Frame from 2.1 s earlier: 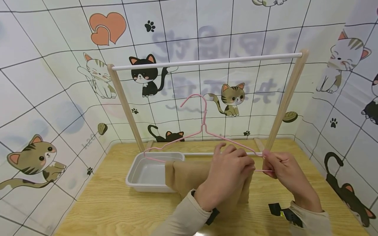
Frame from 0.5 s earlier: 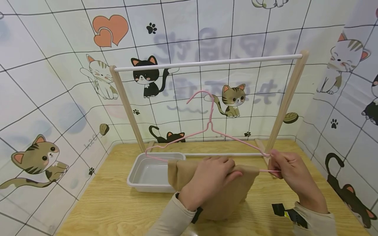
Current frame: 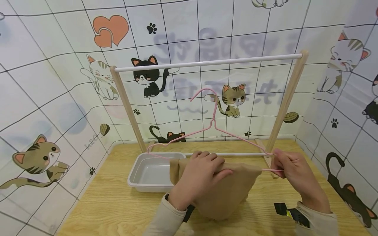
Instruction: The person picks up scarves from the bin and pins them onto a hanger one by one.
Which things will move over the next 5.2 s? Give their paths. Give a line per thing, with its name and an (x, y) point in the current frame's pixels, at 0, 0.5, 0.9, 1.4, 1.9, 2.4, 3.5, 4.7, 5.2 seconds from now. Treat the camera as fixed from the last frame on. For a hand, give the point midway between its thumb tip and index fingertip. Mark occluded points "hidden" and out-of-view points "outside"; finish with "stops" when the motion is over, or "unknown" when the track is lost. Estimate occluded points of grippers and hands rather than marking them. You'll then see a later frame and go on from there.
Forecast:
left hand: (228, 171) (201, 160) (183, 156) (184, 159) (182, 160) (179, 159) (210, 167) (216, 167) (225, 169)

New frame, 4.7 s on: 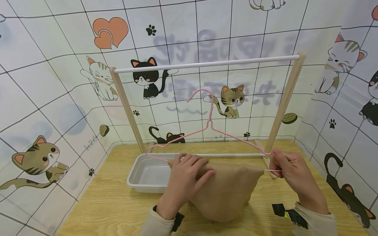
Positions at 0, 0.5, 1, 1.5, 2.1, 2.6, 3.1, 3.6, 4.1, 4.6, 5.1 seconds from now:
pink wire hanger: (210, 129) (208, 129) (204, 131) (204, 131) (206, 131) (207, 132) (204, 134) (203, 136) stops
left hand: (215, 167) (223, 169) (227, 172) (235, 172) (202, 159) (160, 141) (157, 146) (165, 155) (166, 161) (167, 162) (164, 165)

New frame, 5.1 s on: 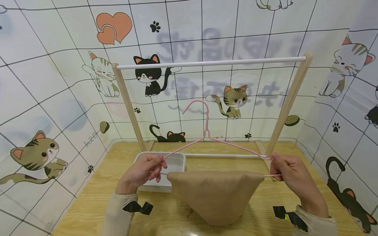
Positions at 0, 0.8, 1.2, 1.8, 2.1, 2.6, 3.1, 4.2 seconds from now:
tan scarf: (215, 195) (214, 194) (210, 191) (208, 191) (207, 191) stops
left hand: (166, 164) (163, 162) (159, 160) (155, 160) (153, 160) (152, 160) stops
right hand: (277, 166) (274, 164) (276, 160) (284, 155) (288, 154) (295, 153) (303, 153) (302, 160)

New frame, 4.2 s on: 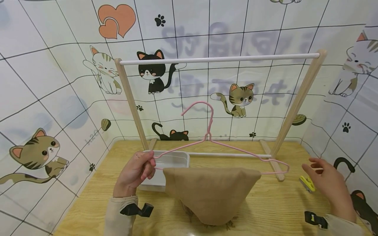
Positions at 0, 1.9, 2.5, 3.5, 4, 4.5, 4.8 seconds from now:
yellow clothespin: (308, 183) (306, 182) (306, 181) (301, 167) (305, 163) (309, 156) (309, 154)
right hand: (310, 161) (302, 181) (307, 176) (305, 164) (310, 162) (317, 155) (320, 150)

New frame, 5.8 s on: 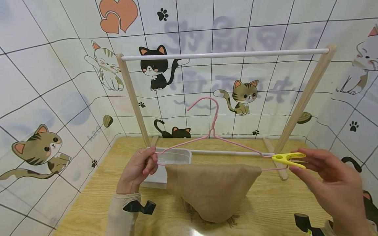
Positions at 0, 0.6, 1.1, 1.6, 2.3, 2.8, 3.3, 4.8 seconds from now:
yellow clothespin: (288, 159) (262, 163) (257, 162) (243, 162) (221, 161) (206, 160) (195, 161) (177, 165)
right hand: (298, 159) (271, 164) (266, 163) (251, 163) (229, 161) (213, 160) (201, 161) (181, 164)

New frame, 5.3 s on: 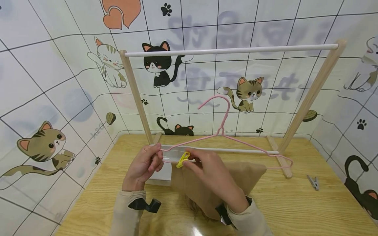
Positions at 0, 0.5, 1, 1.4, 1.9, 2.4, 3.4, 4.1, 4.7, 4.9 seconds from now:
right hand: (185, 157) (186, 156) (193, 155) (202, 155) (215, 155) (230, 153) (269, 146) (304, 142) (330, 147) (336, 149)

